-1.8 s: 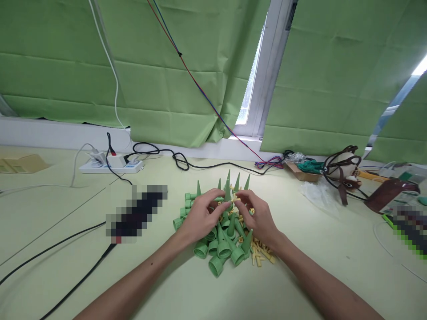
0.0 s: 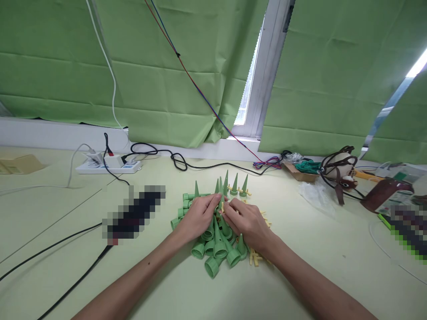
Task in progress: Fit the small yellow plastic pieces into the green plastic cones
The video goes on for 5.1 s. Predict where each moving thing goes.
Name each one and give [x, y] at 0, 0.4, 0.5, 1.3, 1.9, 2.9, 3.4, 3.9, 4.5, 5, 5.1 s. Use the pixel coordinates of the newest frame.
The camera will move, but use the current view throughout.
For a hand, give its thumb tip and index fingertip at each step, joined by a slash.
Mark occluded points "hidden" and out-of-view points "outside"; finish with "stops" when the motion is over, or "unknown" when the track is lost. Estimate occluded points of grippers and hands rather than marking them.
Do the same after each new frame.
green plastic cone: [220, 196] [221, 197] [222, 197] [221, 197] [219, 196] [214, 206] [216, 205] hidden hidden hidden hidden
left hand: [222, 195]/[218, 212] [221, 194]/[222, 206] [222, 194]/[221, 205] [226, 200]/[220, 207] [224, 196]/[214, 205] [218, 200]/[211, 185] [220, 203]/[219, 202] [221, 203]/[220, 211] stops
right hand: [227, 211]/[225, 216] [224, 211]/[227, 217] [225, 211]/[228, 218] [232, 210]/[234, 226] [227, 210]/[228, 216] [233, 206]/[228, 209] [242, 210]/[226, 211] [240, 210]/[225, 211] [238, 209]/[226, 213] [236, 209]/[229, 215] [236, 209]/[230, 215]

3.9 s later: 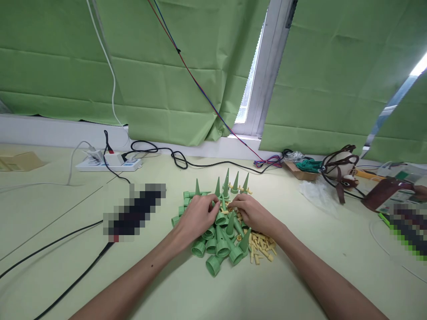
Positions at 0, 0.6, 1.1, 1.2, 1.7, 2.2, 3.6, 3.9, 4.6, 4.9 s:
small yellow plastic piece: hidden hidden hidden hidden hidden hidden [234, 210] [233, 204] [229, 202] [231, 200]
right hand: [241, 208]/[226, 209] [239, 207]/[227, 211] [237, 207]/[230, 213] [237, 208]/[231, 213] [239, 210]/[230, 215] [241, 212]/[231, 216] [235, 210]/[235, 213] [236, 204]/[236, 208] [233, 204]/[228, 203] [235, 201]/[231, 201]

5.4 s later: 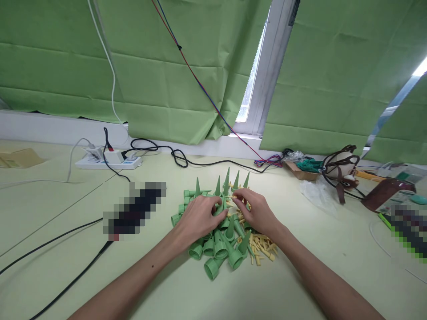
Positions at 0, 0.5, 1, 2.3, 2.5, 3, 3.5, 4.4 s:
green plastic cone: [220, 209] [220, 205] [217, 201] [218, 195] stops
left hand: [227, 208]/[222, 210] [226, 206]/[222, 205] [227, 191]/[220, 192] [231, 198]/[229, 201] stops
right hand: [236, 199]/[232, 199] [237, 198]/[233, 197] [241, 195]/[236, 194] [235, 202]/[231, 200] [235, 202]/[231, 202] [233, 203]/[230, 205] [232, 203]/[234, 212] [232, 203]/[235, 213]

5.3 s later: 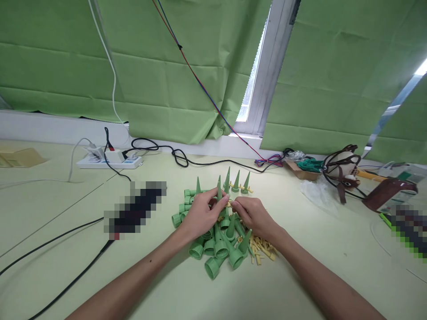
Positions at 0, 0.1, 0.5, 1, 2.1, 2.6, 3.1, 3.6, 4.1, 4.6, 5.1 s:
green plastic cone: [220, 196] [218, 195] [219, 196] [223, 201] [225, 205] [226, 207] [226, 207] [225, 205] [226, 206] [225, 204] [224, 204]
left hand: [230, 196]/[227, 202] [228, 194]/[226, 201] [229, 196]/[228, 200] [232, 205]/[232, 204] [224, 206]/[234, 205] [225, 209]/[235, 208] [224, 209]/[236, 208] [224, 205]/[234, 205] [226, 209]/[235, 209] [227, 204]/[235, 204] [230, 203]/[233, 205]
right hand: [232, 202]/[238, 215] [232, 203]/[233, 209] [234, 203]/[233, 208] [236, 199]/[242, 213] [237, 200]/[235, 205] [236, 199]/[238, 209] [236, 199]/[239, 210] [236, 200]/[233, 206] [236, 200]/[241, 211] [235, 200]/[232, 203] [236, 201]/[232, 203]

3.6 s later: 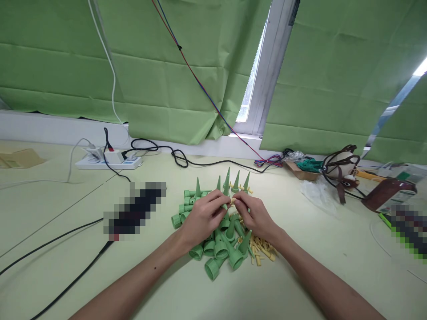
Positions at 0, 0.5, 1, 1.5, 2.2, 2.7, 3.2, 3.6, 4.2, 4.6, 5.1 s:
right hand: [236, 201]/[233, 207] [236, 200]/[241, 212] [235, 201]/[231, 204] [236, 201]/[232, 203] [236, 201]/[232, 205] [236, 202]/[234, 209] stops

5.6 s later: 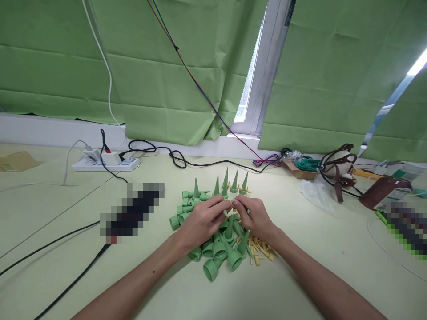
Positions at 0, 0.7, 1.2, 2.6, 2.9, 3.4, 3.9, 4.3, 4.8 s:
green plastic cone: [225, 209] [224, 206] [223, 202] [235, 190] stops
small yellow plastic piece: [232, 204] [232, 201] [232, 199] [239, 195] [238, 195] [238, 195] hidden hidden hidden
left hand: [223, 210]/[234, 209] [227, 207]/[233, 206] [224, 207]/[230, 194] [221, 201]/[225, 198] [221, 201]/[224, 198] [220, 201]/[225, 198] [222, 198]/[225, 198] [225, 201]/[218, 220] [235, 219]/[228, 229]
right hand: [235, 202]/[236, 212] [236, 198]/[243, 212] [232, 204]/[230, 199] [239, 191]/[239, 193] [237, 191]/[236, 192] [239, 190]/[235, 188] [241, 189]/[235, 185] [237, 195]/[234, 197] [234, 200]/[231, 205]

